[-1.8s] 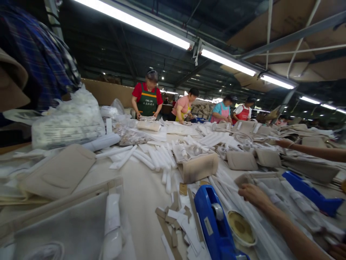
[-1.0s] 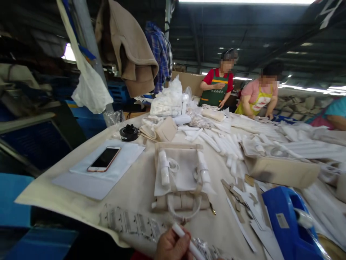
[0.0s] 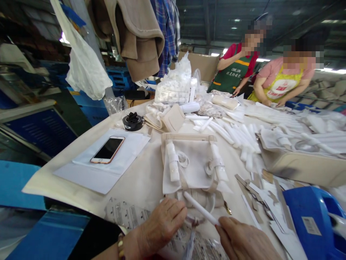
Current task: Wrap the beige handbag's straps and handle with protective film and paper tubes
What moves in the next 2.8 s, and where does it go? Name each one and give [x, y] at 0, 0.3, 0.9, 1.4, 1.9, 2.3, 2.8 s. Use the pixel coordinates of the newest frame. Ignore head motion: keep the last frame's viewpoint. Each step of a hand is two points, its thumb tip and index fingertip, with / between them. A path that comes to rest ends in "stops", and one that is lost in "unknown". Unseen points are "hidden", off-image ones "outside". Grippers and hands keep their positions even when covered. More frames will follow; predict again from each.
white protective tube: [201, 208] [197, 210] [201, 212] [204, 213] [209, 214] [210, 215] [208, 209]
clear protective film strip: [189, 244] [189, 247] [188, 252] [187, 253] [190, 255] [191, 253] [195, 255]
left hand: [183, 220]/[189, 214] [182, 218]/[189, 210] [204, 230]/[205, 215] [206, 219]/[199, 221] [204, 216]/[199, 221] [204, 216]/[198, 222] [203, 215]/[208, 205]
right hand: [217, 226]/[218, 239] [211, 227]/[215, 241] [207, 223]/[204, 232] [220, 208]/[214, 207] [230, 217]/[224, 220] [237, 210]/[237, 220] [213, 213]/[203, 215]

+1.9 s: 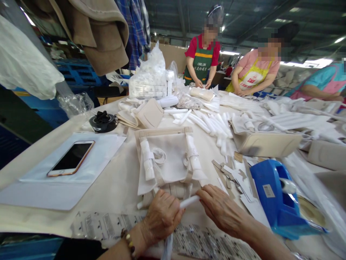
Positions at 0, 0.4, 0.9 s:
left hand: [181, 206]/[178, 211] [181, 206]/[177, 213] [180, 205]/[184, 195]
right hand: [206, 201]/[201, 205] [211, 192]/[211, 202] [189, 201]/[182, 205]

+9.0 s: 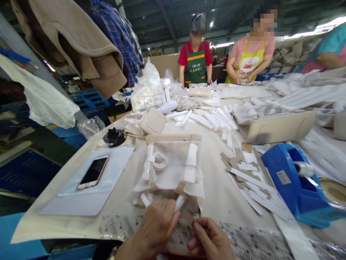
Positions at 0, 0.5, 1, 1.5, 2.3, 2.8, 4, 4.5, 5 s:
left hand: [175, 209]/[174, 217] [175, 212]/[173, 222] [173, 211]/[172, 217] [180, 214]/[181, 201] [175, 214]/[181, 204] [177, 215]/[181, 206] [176, 220]/[181, 209] [177, 211]/[177, 214] [178, 213]/[178, 215]

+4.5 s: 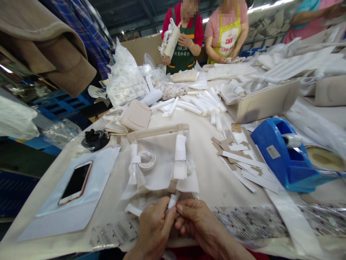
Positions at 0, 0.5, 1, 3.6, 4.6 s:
left hand: [171, 207]/[172, 210] [172, 210]/[173, 211] [172, 215]/[175, 201] [171, 214]/[174, 203] [171, 210]/[176, 208]
right hand: [175, 205]/[173, 213] [175, 206]/[175, 216] [177, 205]/[180, 217] unknown

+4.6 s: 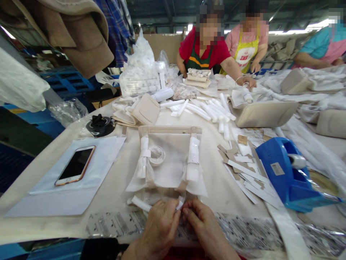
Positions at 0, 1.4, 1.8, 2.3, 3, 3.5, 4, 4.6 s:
beige handbag: [169, 164] [169, 164] [175, 164] [173, 163] [175, 164] [177, 164] [178, 162] [174, 163]
white protective tube: [179, 205] [182, 201] [196, 205] [200, 193] [216, 187] [219, 205] [222, 200] [220, 203]
clear protective film strip: hidden hidden [191, 240] [205, 249] outside [228, 229] [235, 237] [244, 247]
left hand: [178, 208]/[182, 207] [180, 207]/[183, 212] [180, 231]/[188, 212] [168, 217]/[175, 204] [190, 211]/[197, 205] [199, 211]/[204, 215] [199, 205]/[209, 208] [196, 206]/[203, 205]
right hand: [185, 209]/[183, 215] [186, 203]/[186, 192] [210, 220]/[203, 208] [180, 216]/[173, 210] [212, 215]/[201, 217] [209, 236]/[208, 229] unknown

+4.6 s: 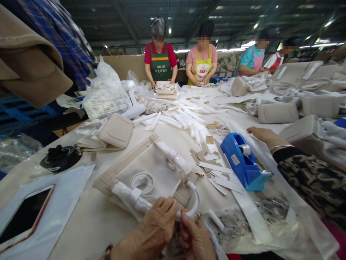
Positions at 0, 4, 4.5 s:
clear protective film strip: [215, 242] hidden [226, 234]
left hand: [173, 217]/[178, 214] [178, 209]/[185, 211] [172, 208]/[180, 199]

